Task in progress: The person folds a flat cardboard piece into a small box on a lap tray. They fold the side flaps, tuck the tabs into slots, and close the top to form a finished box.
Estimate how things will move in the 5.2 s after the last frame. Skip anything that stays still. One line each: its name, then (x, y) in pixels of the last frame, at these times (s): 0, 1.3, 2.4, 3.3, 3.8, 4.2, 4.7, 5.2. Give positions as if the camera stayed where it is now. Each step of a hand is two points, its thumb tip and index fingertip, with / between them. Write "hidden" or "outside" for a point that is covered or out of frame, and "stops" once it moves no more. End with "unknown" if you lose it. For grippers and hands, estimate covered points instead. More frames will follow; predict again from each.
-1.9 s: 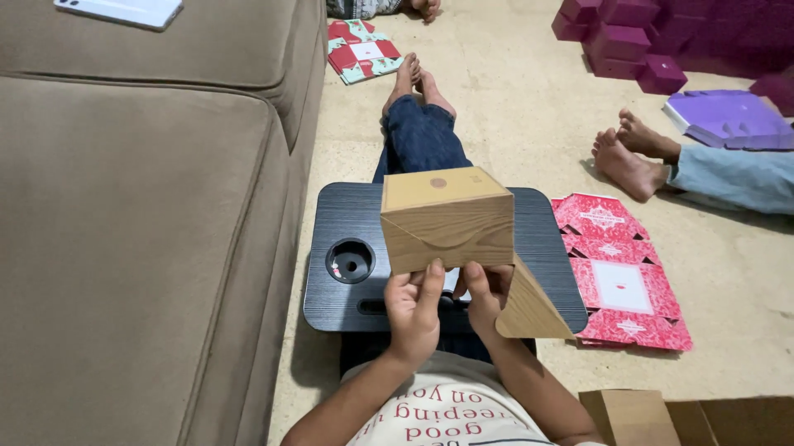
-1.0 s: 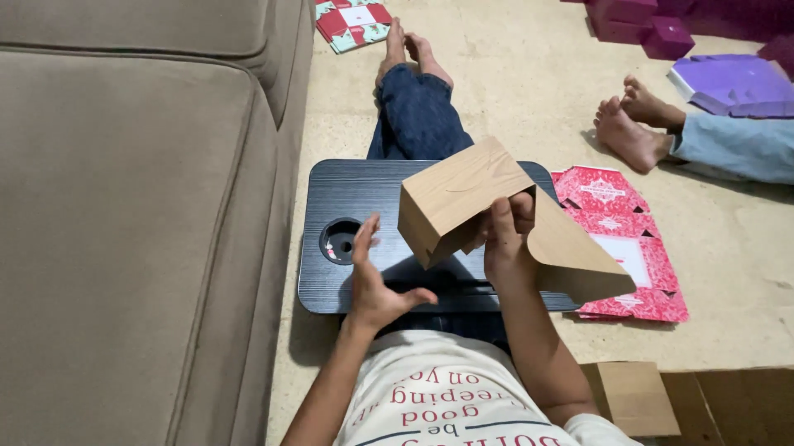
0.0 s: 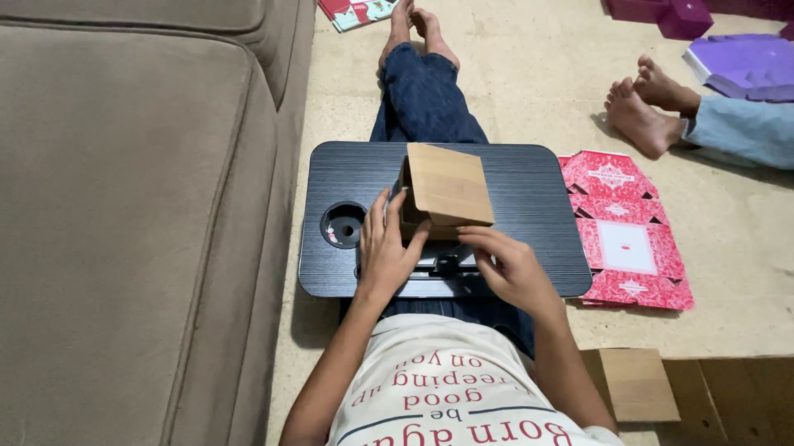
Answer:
wood-grain cardboard box: (444, 201) (451, 200) (482, 148) (445, 207) stops
left hand: (429, 226)/(403, 191) (429, 234)/(423, 232) (449, 158)/(449, 166) (433, 205)/(429, 198) (399, 173)/(396, 165) (403, 176)/(403, 167) stops
right hand: (474, 250)/(455, 236) (487, 250)/(478, 235) (525, 152)/(537, 137) (474, 197)/(470, 188) (481, 191)/(478, 181) stops

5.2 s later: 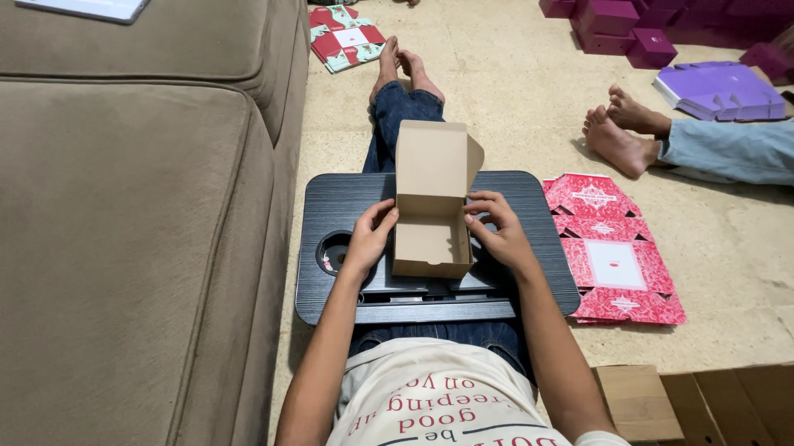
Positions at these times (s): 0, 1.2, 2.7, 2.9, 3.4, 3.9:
left hand: (397, 209)/(394, 197) (369, 143)/(376, 150) (399, 212)/(402, 193) stops
right hand: (467, 218)/(465, 208) (507, 137)/(488, 145) (477, 222)/(474, 189) (476, 225)/(471, 191) (476, 225)/(472, 193) (476, 229)/(471, 201)

